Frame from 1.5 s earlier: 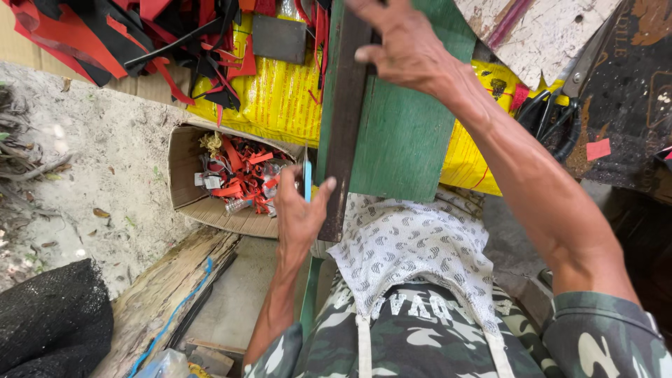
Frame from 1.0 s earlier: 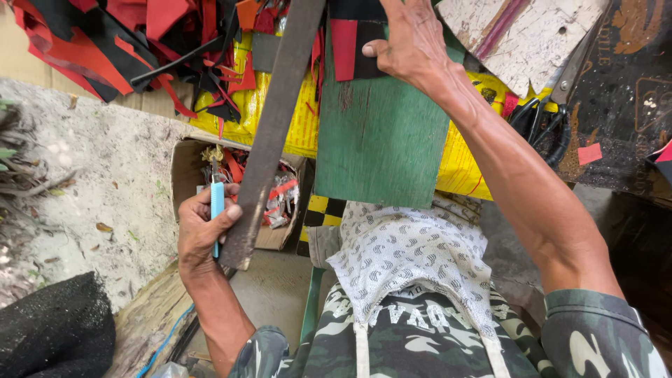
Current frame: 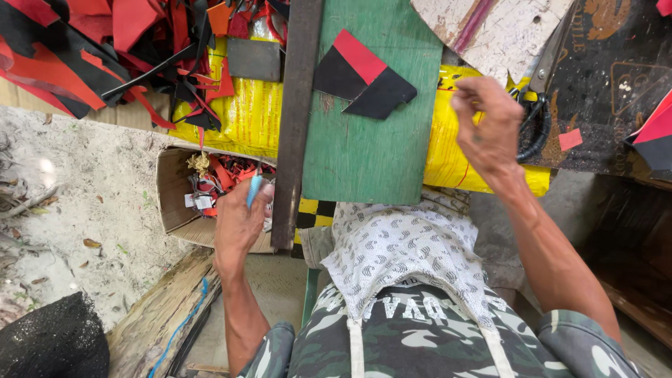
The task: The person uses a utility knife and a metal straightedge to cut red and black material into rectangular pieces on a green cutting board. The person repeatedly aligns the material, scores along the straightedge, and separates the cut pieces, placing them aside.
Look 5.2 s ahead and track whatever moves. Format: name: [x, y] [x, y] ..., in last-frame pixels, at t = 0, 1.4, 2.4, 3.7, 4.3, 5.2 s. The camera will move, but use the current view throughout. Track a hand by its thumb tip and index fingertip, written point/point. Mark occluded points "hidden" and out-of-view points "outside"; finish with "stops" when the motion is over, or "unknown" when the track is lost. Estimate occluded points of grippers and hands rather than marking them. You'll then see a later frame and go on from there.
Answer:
long dark metal straightedge: [296, 110] [296, 110] [296, 110] [296, 110] [296, 110] [265, 107]
light blue utility knife: [254, 189] [248, 83] [248, 83] [248, 83] [236, 66] [202, 200]
red and black material piece: [363, 79] [415, 48] [433, 112] [392, 49] [397, 46] [370, 38]
large black-handled scissors: [536, 92] [512, 155] [480, 144] [548, 101] [541, 108] [541, 108]
left hand: [267, 186]/[262, 186] [420, 41]/[421, 24] [463, 89]/[459, 84] [286, 113]/[273, 109] [256, 87]/[237, 69] [237, 191]/[241, 190]
right hand: [460, 99]/[460, 88] [497, 206]/[487, 192] [455, 172]/[457, 163] [521, 132]/[572, 115] [406, 65]/[441, 25] [380, 95]/[388, 37]

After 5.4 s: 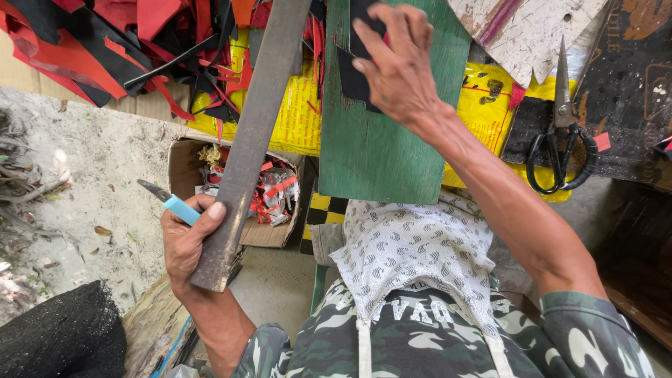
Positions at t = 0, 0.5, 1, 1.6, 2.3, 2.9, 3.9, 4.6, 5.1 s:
long dark metal straightedge: [256, 126] [256, 127] [259, 127] [288, 131] [274, 138] [266, 119] stops
light blue utility knife: [181, 209] [183, 211] [188, 210] [234, 213] [213, 219] [224, 204] [312, 80] [315, 76] [319, 74]
red and black material piece: [363, 58] [368, 57] [348, 47] [344, 54] [328, 65] [339, 69] [364, 123] [369, 122] [370, 123]
left hand: [218, 206]/[224, 214] [217, 207]/[222, 215] [220, 208]/[227, 214] [259, 217]/[262, 218] [239, 223]/[244, 226] [240, 206]/[243, 205] [346, 109]/[341, 88] [355, 103]/[348, 88] [358, 107]/[348, 89]
right hand: [359, 67]/[358, 26] [382, 120]/[382, 40] [363, 92]/[365, 23] [359, 94]/[363, 31] [330, 99]/[317, 59] [350, 60]/[368, 18] [370, 111]/[371, 105] [376, 106]/[377, 104] [373, 109]/[376, 107]

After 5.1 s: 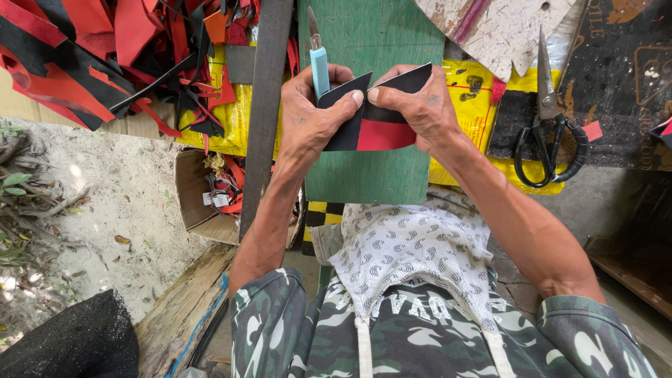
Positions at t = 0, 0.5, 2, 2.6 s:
long dark metal straightedge: [265, 110] [265, 110] [280, 124] [292, 144]
light blue utility knife: [319, 66] [327, 77] [244, 201] [247, 221]
red and black material piece: [373, 111] [375, 118] [379, 58] [362, 64]
left hand: [359, 95]/[348, 79] [361, 101]/[349, 88] [270, 202]/[266, 200] [271, 218]/[276, 216]
right hand: [374, 96]/[378, 94] [371, 99]/[375, 101] [401, 127]/[396, 67] [371, 124]/[373, 71]

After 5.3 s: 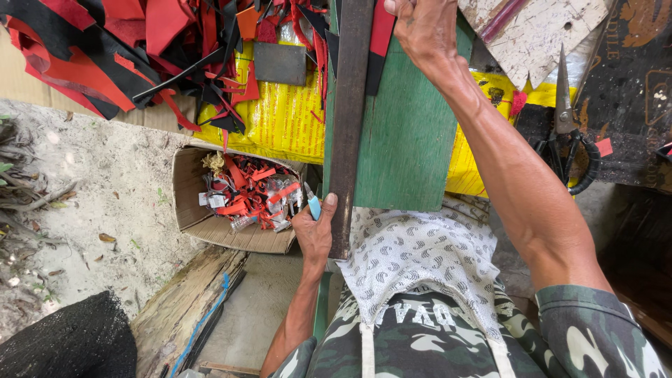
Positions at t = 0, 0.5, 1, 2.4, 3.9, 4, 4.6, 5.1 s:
long dark metal straightedge: [349, 116] [339, 115] [330, 114] [283, 83] [280, 22] stops
light blue utility knife: [314, 206] [308, 206] [300, 205] [242, 140] outside outside outside outside
left hand: [332, 197]/[328, 222] [325, 197]/[320, 224] [318, 195]/[310, 221] [241, 132]/[256, 128] outside outside outside outside

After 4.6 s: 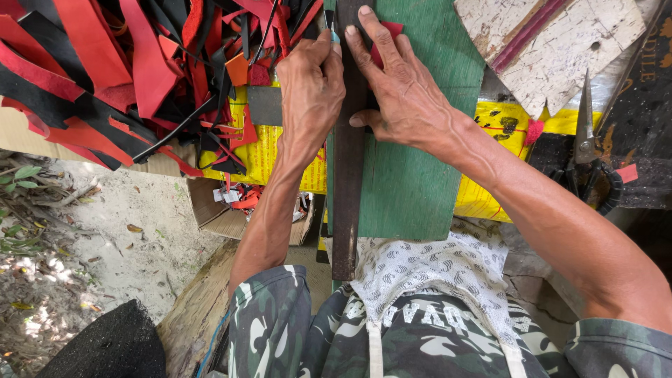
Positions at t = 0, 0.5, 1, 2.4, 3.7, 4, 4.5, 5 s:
light blue utility knife: [335, 40] [342, 41] [343, 88] [345, 29] [351, 101] [349, 101] [351, 111] [343, 147]
left hand: [334, 43]/[332, 44] [340, 48]/[339, 55] [342, 96]/[342, 93] [344, 31]/[340, 21] [349, 110]/[350, 104] [347, 107]/[344, 95] [348, 123]/[347, 121] [342, 155]/[341, 135]
right hand: [361, 125]/[351, 28] [366, 121]/[357, 26] [368, 115]/[360, 16] [369, 111]/[362, 10] [374, 110]/[364, 12] [373, 110]/[357, 22] [372, 110]/[356, 25] [373, 113]/[359, 21]

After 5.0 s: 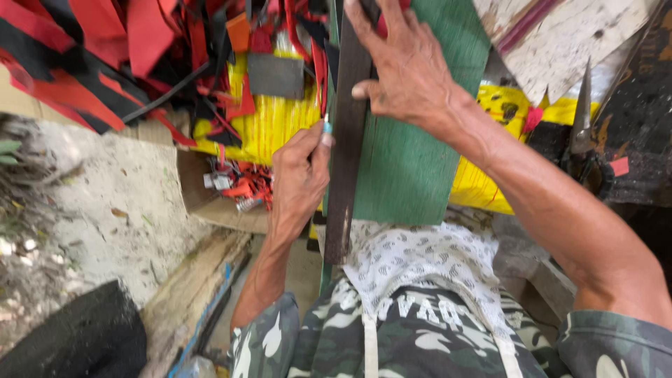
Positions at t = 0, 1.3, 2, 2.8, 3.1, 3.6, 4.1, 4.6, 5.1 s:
light blue utility knife: [328, 129] [338, 55] [338, 90] [335, 99] [332, 128] [334, 86] [336, 82] [337, 94] [332, 135]
left hand: [326, 137]/[325, 117] [337, 57]/[332, 65] [336, 97]/[337, 94] [331, 107]/[332, 109] [326, 137]/[330, 124] [332, 94]/[331, 77] [335, 85]/[335, 76] [335, 102]/[334, 102] [329, 145]/[331, 127]
right hand: [360, 97]/outside [364, 100]/[356, 2] [364, 100]/[344, 8] [360, 97]/[335, 11] [361, 100]/[341, 14] [360, 109]/[351, 53] [362, 108]/[351, 54] [359, 107]/[351, 51] [360, 107]/[350, 48]

